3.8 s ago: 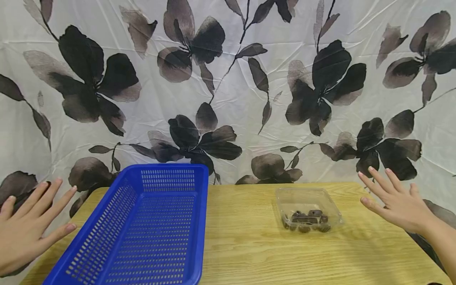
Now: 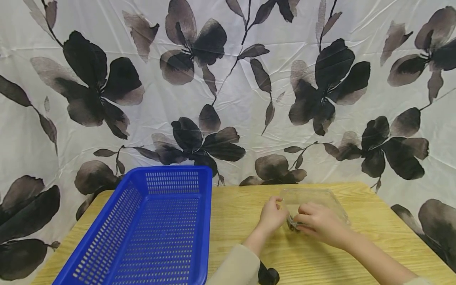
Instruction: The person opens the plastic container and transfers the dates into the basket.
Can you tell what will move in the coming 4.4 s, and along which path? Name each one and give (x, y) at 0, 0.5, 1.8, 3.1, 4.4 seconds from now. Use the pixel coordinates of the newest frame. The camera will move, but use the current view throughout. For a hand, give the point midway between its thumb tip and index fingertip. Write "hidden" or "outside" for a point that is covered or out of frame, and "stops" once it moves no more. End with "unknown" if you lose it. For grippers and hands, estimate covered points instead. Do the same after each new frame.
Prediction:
left hand: (279, 203) (281, 216) (285, 218) (285, 218) (313, 237)
right hand: (286, 223) (288, 223) (285, 221) (288, 215) (319, 218)

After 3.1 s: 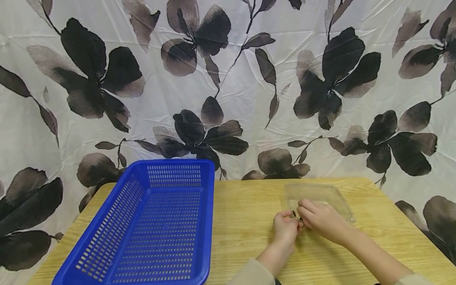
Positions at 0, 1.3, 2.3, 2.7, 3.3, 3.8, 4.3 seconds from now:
left hand: (288, 213) (316, 232) (313, 221) (313, 221) (312, 222) (312, 222) (288, 215)
right hand: (291, 211) (323, 214) (327, 214) (330, 212) (333, 208) (334, 201) (331, 195)

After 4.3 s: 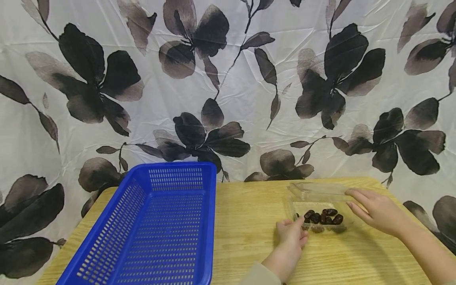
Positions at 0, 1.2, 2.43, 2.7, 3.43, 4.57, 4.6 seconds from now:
left hand: (292, 217) (291, 212) (291, 212) (291, 212) (298, 196) unknown
right hand: (335, 197) (338, 159) (335, 200) (335, 201) (335, 201) (331, 203) (331, 203)

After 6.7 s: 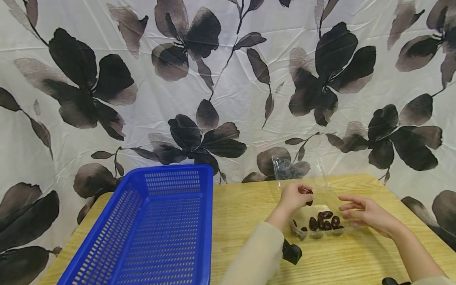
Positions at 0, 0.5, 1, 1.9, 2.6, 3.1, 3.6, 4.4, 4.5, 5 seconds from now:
dark brown date: (309, 199) (299, 183) (258, 164) (191, 179) (181, 202) (185, 207) stops
left hand: (305, 193) (295, 172) (254, 156) (189, 172) (180, 194) (184, 199) (182, 192) (200, 159) (209, 157) (244, 158)

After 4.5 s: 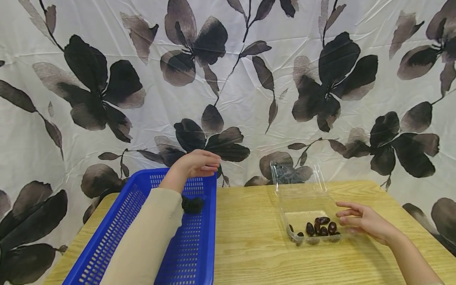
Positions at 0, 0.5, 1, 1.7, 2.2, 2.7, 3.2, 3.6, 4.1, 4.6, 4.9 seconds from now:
dark brown date: (310, 229) (310, 229) (310, 229) (310, 229) (312, 224) (313, 219) (315, 215) (316, 213) (315, 205) (305, 190) (296, 185)
left hand: (214, 160) (247, 162) (279, 188) unknown

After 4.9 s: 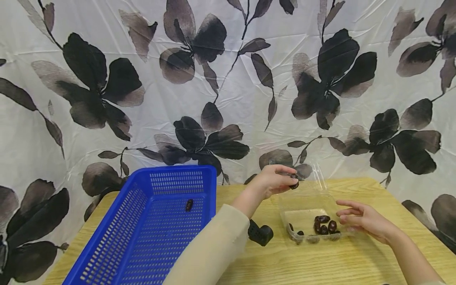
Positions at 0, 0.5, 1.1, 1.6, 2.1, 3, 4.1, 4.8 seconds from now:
dark brown date: (294, 181) (270, 177) (223, 174) (202, 180) (189, 188) (182, 206) (180, 208) hidden
left hand: (290, 176) (266, 173) (219, 171) (198, 177) (186, 185) (177, 203) (179, 173) (212, 172)

